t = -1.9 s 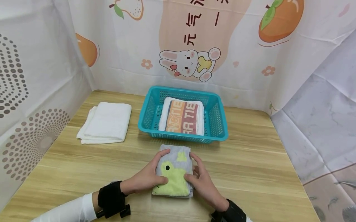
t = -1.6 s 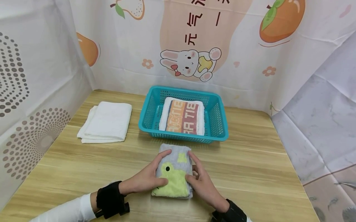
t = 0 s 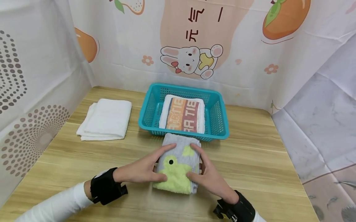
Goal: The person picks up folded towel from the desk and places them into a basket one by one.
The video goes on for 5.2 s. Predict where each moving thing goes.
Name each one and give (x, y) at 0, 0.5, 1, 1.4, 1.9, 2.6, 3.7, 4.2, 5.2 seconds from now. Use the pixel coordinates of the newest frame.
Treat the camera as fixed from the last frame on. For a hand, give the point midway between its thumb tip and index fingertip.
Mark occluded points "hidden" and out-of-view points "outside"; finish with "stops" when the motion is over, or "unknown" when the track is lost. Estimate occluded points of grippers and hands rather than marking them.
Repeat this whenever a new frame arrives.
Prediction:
gray and green folded towel: (178, 163) (182, 152) (183, 140) (184, 132) (187, 122) (188, 113) (186, 114) stops
left hand: (175, 161) (179, 148) (180, 136) (181, 128) (184, 118) (186, 111) (186, 112) (185, 114) (183, 116)
right hand: (192, 159) (197, 147) (197, 135) (198, 126) (200, 116) (200, 108) (196, 110) (196, 112) (194, 114)

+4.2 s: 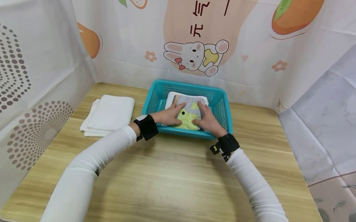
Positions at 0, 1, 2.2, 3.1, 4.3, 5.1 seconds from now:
left hand: (188, 112) (186, 114) (186, 114) (188, 125) (164, 133) (145, 115)
right hand: (199, 110) (198, 112) (198, 113) (197, 125) (193, 150) (187, 162)

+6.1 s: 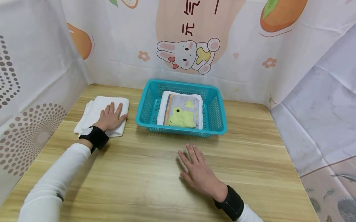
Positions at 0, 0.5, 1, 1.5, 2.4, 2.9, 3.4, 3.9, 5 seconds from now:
plain white folded towel: (104, 116) (104, 116) (104, 116) (105, 121) (106, 126) (107, 130) (108, 133) (109, 137) (109, 148)
left hand: (125, 109) (121, 106) (112, 111) (111, 117) (112, 123) unknown

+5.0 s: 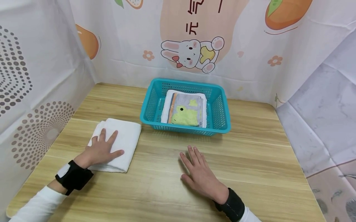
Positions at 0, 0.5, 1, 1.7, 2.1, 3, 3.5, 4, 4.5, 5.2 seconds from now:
plain white folded towel: (115, 144) (116, 147) (118, 149) (122, 151) (125, 152) (134, 156) (139, 157) (145, 157) (148, 158) (151, 158)
left hand: (121, 142) (123, 145) (125, 147) (130, 150) (133, 150) (138, 151) (143, 152) (141, 150) (139, 150) (137, 150)

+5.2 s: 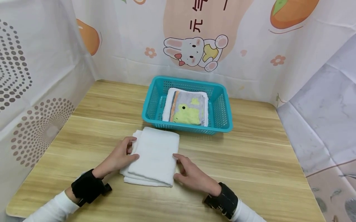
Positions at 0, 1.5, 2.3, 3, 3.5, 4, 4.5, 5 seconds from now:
plain white folded towel: (152, 157) (159, 161) (167, 163) (168, 163) (168, 167) stops
left hand: (139, 148) (148, 151) (159, 149) (158, 149) (160, 150) (161, 150) (165, 155) (162, 150)
right hand: (177, 166) (181, 162) (188, 160) (191, 156) (185, 160) (187, 160) stops

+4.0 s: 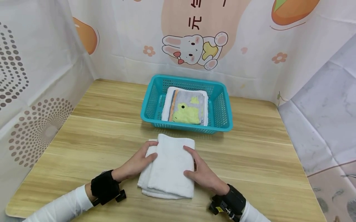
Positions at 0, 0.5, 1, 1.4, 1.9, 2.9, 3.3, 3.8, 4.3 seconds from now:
plain white folded towel: (169, 166) (169, 167) (169, 166) (168, 166) (169, 166) (180, 146) (185, 129) (187, 116) (189, 108)
left hand: (159, 150) (164, 155) (161, 150) (157, 144) (164, 152) (173, 138) (179, 121) (182, 108) (184, 101)
right hand: (187, 160) (187, 160) (187, 159) (183, 161) (185, 162) (198, 143) (204, 127) (204, 113) (205, 105)

